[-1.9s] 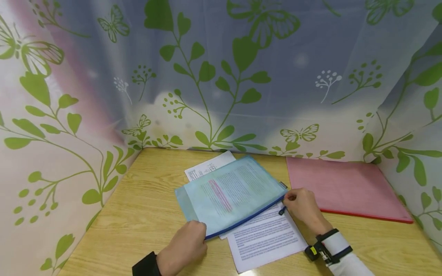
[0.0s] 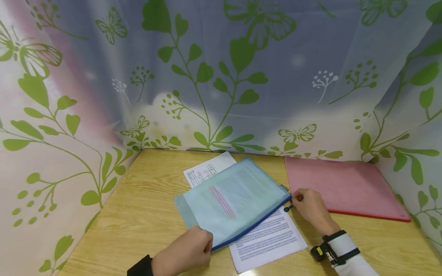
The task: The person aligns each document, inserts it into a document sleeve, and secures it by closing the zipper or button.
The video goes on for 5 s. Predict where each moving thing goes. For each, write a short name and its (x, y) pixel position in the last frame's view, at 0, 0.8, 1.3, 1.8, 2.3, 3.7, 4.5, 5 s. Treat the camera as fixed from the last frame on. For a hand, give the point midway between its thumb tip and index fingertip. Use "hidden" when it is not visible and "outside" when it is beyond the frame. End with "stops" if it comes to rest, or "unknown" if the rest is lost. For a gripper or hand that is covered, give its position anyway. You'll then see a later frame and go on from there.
blue zipper document sleeve: (233, 200) (236, 207) (236, 208) (235, 209) (230, 208) (189, 206) (166, 195) (162, 191)
left hand: (206, 247) (212, 204) (203, 186) (204, 187) (200, 193) (161, 194) (139, 181) (136, 176)
right hand: (289, 196) (282, 218) (270, 217) (264, 215) (262, 207) (224, 196) (201, 187) (193, 184)

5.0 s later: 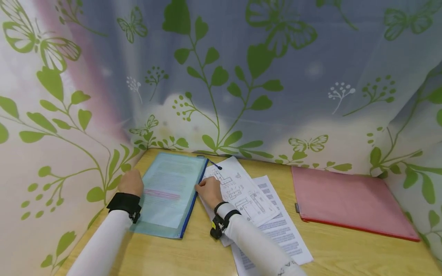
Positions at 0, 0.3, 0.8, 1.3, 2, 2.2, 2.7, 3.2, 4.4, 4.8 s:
pink zipper document sleeve: (347, 202) (347, 202) (347, 202) (347, 202) (347, 202) (347, 202) (347, 202) (347, 202) (346, 202) (341, 209)
left hand: (142, 175) (140, 174) (140, 171) (144, 180) (191, 192) (204, 202) (217, 222) (219, 225) unknown
right hand: (198, 186) (196, 190) (193, 186) (202, 193) (265, 221) (284, 228) (299, 237) (303, 219) (306, 224) (299, 214)

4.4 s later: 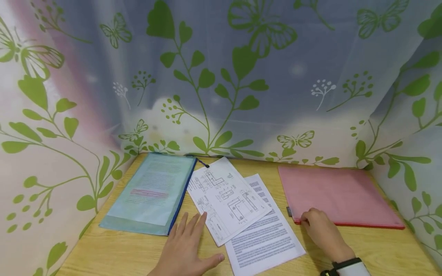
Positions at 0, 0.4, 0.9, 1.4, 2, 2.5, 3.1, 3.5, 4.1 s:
pink zipper document sleeve: (335, 195) (330, 202) (291, 193) (252, 201) (242, 205) stops
right hand: (298, 219) (290, 210) (273, 212) (252, 229) (244, 234) (242, 234) (243, 238) (246, 241) (250, 239)

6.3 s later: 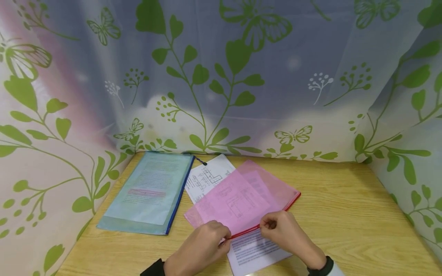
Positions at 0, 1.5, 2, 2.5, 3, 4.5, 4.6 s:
right hand: (260, 225) (272, 217) (274, 216) (278, 214) (279, 214) stops

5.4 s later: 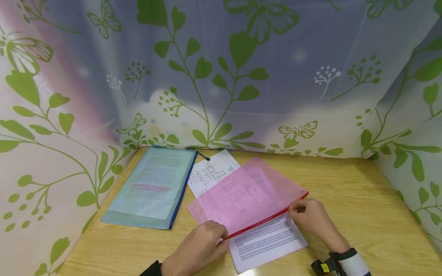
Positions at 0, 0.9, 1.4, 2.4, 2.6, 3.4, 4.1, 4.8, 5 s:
right hand: (287, 209) (291, 209) (293, 209) (297, 209) (297, 208) (301, 206) (305, 206) stops

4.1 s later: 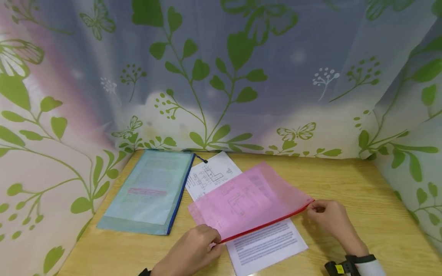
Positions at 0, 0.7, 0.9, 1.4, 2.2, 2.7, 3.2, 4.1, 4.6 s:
pink zipper document sleeve: (249, 202) (249, 203) (249, 203) (250, 204) (251, 204) (250, 203) (250, 204) (252, 212) (252, 213)
left hand: (221, 240) (220, 242) (220, 242) (218, 243) (217, 243) (215, 243) (216, 243) (222, 260) (224, 259)
right hand: (304, 208) (305, 207) (306, 207) (307, 208) (310, 208) (314, 208) stops

